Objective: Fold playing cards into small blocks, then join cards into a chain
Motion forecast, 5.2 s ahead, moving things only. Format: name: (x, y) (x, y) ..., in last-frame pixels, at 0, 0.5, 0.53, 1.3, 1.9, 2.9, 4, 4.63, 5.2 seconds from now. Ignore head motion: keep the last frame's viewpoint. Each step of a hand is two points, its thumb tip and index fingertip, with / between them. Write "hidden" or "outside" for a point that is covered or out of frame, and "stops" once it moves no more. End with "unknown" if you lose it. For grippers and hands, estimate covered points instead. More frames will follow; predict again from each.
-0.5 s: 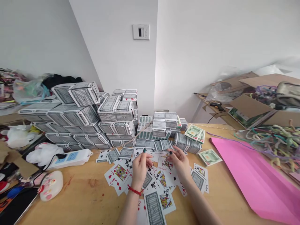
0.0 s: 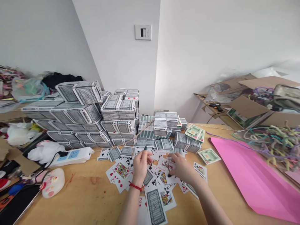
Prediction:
joker playing card: (165, 164) (165, 162) (164, 160) (159, 155) (157, 152) (162, 154) (162, 159) stops
court playing card: hidden hidden hidden (169, 163) (170, 165) (171, 160) (169, 157) (167, 158) (167, 159)
left hand: (147, 150)/(152, 156) (161, 163)/(161, 160) (161, 163)/(161, 161) (154, 158)/(156, 159) (153, 156)/(154, 157) (158, 157)/(159, 160) (156, 156)/(155, 156) (155, 156)/(153, 164) (153, 156)/(154, 157)
right hand: (172, 174)/(168, 158) (169, 164)/(169, 163) (169, 163)/(170, 162) (177, 171)/(176, 162) (173, 168)/(175, 161) (171, 150)/(167, 155) (167, 156)/(168, 161) (166, 157)/(165, 163) (163, 158)/(166, 164)

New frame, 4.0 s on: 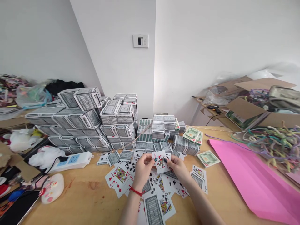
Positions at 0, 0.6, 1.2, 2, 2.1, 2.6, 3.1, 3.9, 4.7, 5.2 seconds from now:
joker playing card: (160, 162) (159, 162) (158, 163) (158, 164) (158, 164) (159, 164) (159, 165) (159, 165) (159, 167) (159, 171)
left hand: (155, 160)/(154, 160) (153, 159)/(152, 167) (152, 160)/(153, 161) (152, 161)/(154, 157) (152, 162)/(154, 157) (154, 162)/(157, 160) (155, 162)/(158, 161) (157, 161)/(159, 160) (155, 160)/(155, 167) (154, 161)/(154, 170)
right hand: (165, 159)/(167, 165) (164, 161)/(164, 166) (162, 162)/(165, 167) (162, 162)/(164, 168) (163, 163)/(164, 168) (162, 164)/(162, 169) (163, 164)/(163, 170) (163, 164)/(163, 170) (162, 165)/(164, 171) (159, 166)/(161, 171)

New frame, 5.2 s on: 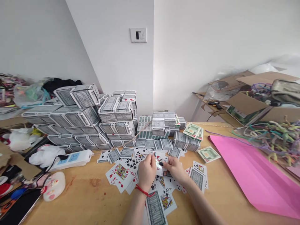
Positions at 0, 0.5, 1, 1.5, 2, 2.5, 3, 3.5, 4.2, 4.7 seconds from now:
joker playing card: (159, 167) (161, 158) (163, 157) (159, 158) (158, 160) (158, 159) (158, 157) (161, 160) (156, 166) (155, 166)
left hand: (155, 157)/(154, 166) (154, 157)/(154, 165) (157, 159)/(156, 167) (154, 157)/(151, 166) (153, 158)/(152, 166) (155, 158)/(154, 165) (154, 157)/(152, 165) (156, 159)/(155, 165) (158, 160)/(156, 157) (156, 156)/(155, 157)
right hand: (160, 163)/(162, 167) (163, 157)/(165, 161) (166, 155)/(167, 160) (163, 157)/(165, 163) (162, 159)/(163, 162) (164, 158)/(166, 163) (166, 156)/(165, 162) (164, 159)/(166, 163) (159, 166)/(160, 168) (159, 167)/(157, 169)

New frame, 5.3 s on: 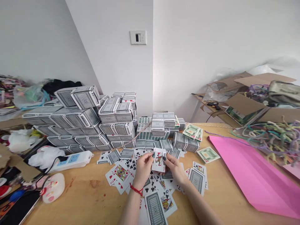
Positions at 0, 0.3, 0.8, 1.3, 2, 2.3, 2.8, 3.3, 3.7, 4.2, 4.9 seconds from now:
joker playing card: (159, 160) (160, 161) (160, 162) (161, 164) (162, 167) (164, 171) (163, 171) (161, 167) (161, 168) (161, 168) (162, 171)
left hand: (154, 157)/(155, 156) (156, 158)/(157, 160) (155, 157)/(157, 154) (157, 157)/(157, 157) (155, 161)/(158, 162) (157, 163)/(161, 164) (157, 162)/(161, 162) (162, 159)/(162, 160) (161, 158)/(162, 163) (158, 157)/(157, 166) (160, 159)/(161, 168)
right hand: (164, 158)/(164, 163) (167, 155)/(164, 157) (165, 156)/(162, 156) (166, 156)/(162, 154) (166, 158)/(163, 158) (167, 155)/(164, 160) (164, 158)/(165, 165) (164, 159)/(166, 167) (165, 161)/(167, 168) (165, 161)/(167, 169) (163, 160)/(165, 167)

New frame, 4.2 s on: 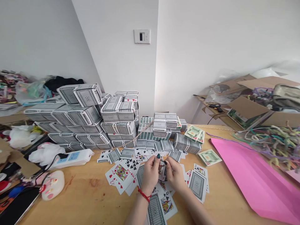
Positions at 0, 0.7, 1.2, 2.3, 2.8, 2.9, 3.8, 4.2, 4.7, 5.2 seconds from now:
joker playing card: (162, 169) (162, 172) (161, 157) (161, 162) (162, 162) (162, 163) (159, 163) (158, 164) (158, 166) (159, 159)
left hand: (159, 158)/(157, 167) (161, 160)/(162, 169) (158, 158)/(158, 158) (154, 157)/(158, 158) (157, 159)/(161, 156) (156, 160)/(160, 158) (160, 161)/(159, 158) (158, 159)/(157, 163) (155, 157)/(154, 165) (155, 158)/(157, 153)
right hand: (166, 162)/(167, 170) (164, 162)/(166, 168) (168, 156)/(167, 159) (166, 158)/(165, 161) (167, 158)/(166, 159) (166, 159)/(165, 159) (163, 159)/(162, 164) (163, 163)/(160, 165) (163, 164)/(158, 165) (161, 160)/(162, 164)

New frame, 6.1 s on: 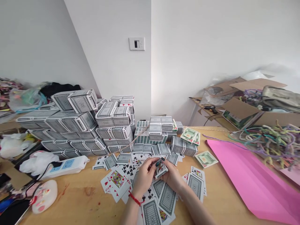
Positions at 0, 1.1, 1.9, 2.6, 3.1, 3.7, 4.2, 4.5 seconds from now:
left hand: (155, 165)/(160, 159) (157, 165)/(158, 160) (156, 169)/(155, 172) (158, 172)/(158, 157) (155, 171)/(159, 156) (157, 173)/(160, 156) (160, 176)/(164, 158) (161, 177)/(163, 157)
right hand: (163, 160)/(158, 163) (163, 160)/(157, 165) (166, 158)/(163, 160) (162, 161)/(161, 154) (160, 165)/(160, 155) (160, 164)/(160, 158) (160, 165)/(158, 161) (160, 166)/(159, 163)

